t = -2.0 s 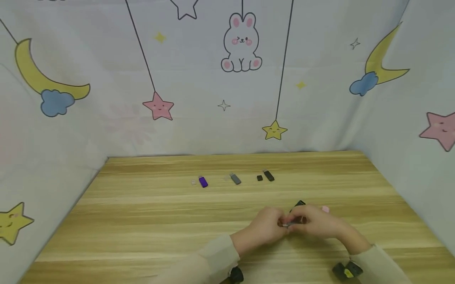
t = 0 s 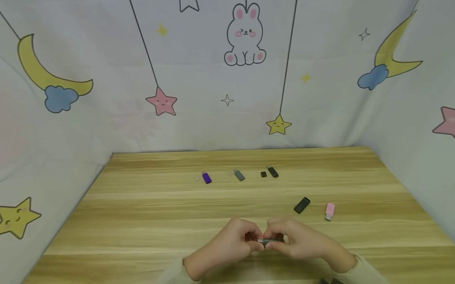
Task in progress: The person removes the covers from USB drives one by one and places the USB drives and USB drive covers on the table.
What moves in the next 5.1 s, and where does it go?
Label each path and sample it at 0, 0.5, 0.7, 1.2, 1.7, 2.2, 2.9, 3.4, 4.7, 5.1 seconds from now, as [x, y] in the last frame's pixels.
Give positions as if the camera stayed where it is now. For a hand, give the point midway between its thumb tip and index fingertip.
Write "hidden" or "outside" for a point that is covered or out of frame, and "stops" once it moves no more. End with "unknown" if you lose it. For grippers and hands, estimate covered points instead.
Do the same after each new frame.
gray USB drive: [269, 241] [269, 243] [268, 243] [267, 241] [262, 239] [256, 226] [241, 212] [232, 204] [216, 202] [217, 204]
clear USB cover: [260, 241] [260, 243] [257, 241] [255, 240] [249, 236] [235, 225] [222, 219] [214, 212] [201, 202] [199, 202]
left hand: [259, 245] [258, 247] [256, 245] [254, 243] [248, 238] [235, 228] [222, 220] [214, 212] [198, 201] [197, 202]
right hand: [260, 244] [260, 247] [259, 245] [257, 243] [255, 239] [248, 227] [234, 212] [227, 204] [210, 200] [210, 200]

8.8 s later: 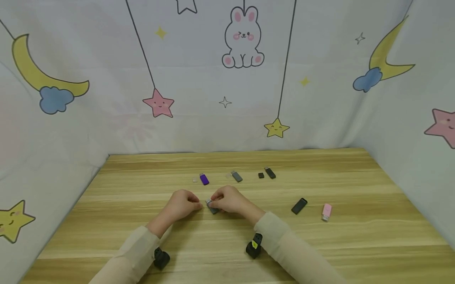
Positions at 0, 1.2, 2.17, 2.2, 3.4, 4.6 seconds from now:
left hand: [197, 203] [223, 196] [263, 201] [264, 201] [285, 201] [290, 208]
right hand: [207, 201] [243, 189] [276, 193] [277, 193] [293, 193] [291, 200]

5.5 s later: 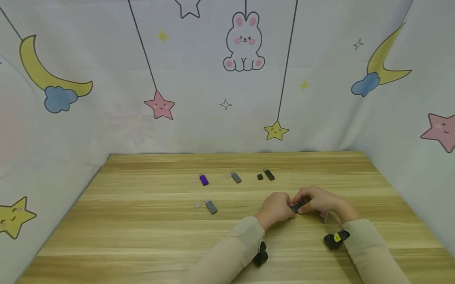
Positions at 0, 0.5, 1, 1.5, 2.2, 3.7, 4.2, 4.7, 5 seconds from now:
black USB drive: [299, 205] [301, 204] [301, 203] [295, 205] [283, 216] [268, 231] stops
black USB cover: [294, 208] [295, 209] [293, 207] [287, 208] [273, 219] [256, 231] stops
left hand: [288, 212] [288, 212] [287, 209] [283, 210] [271, 221] [256, 235] stops
right hand: [289, 206] [289, 208] [288, 206] [283, 208] [270, 219] [256, 235] stops

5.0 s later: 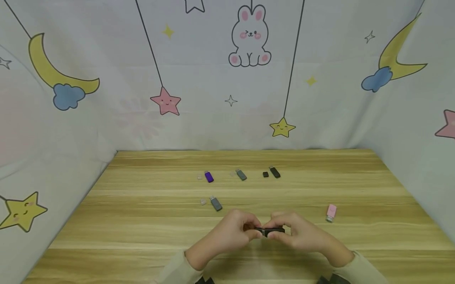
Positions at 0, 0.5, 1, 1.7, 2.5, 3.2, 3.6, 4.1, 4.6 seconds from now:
black USB drive: [274, 230] [273, 229] [275, 219] [269, 201] [263, 186] [257, 183] [254, 184] [252, 189] [251, 193]
black USB cover: [258, 229] [257, 229] [253, 221] [238, 199] [237, 182] [239, 178] [239, 179] [238, 183] [238, 188]
left hand: [258, 232] [257, 232] [254, 223] [239, 202] [237, 185] [239, 180] [238, 180] [237, 184] [235, 188]
right hand: [260, 232] [260, 231] [263, 220] [259, 202] [256, 187] [250, 178] [248, 180] [246, 185] [245, 190]

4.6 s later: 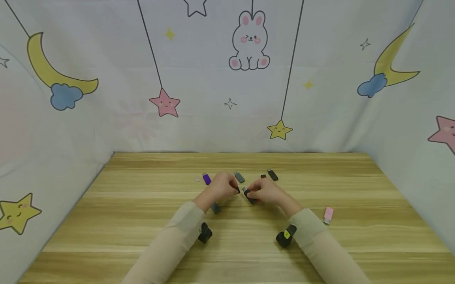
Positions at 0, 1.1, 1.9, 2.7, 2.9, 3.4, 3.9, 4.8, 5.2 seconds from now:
left hand: [234, 190] [235, 192] [234, 192] [233, 191] [233, 191] [234, 187] [245, 184] [283, 198] [294, 206]
right hand: [243, 192] [243, 193] [244, 194] [245, 195] [245, 194] [248, 190] [259, 183] [294, 191] [304, 193]

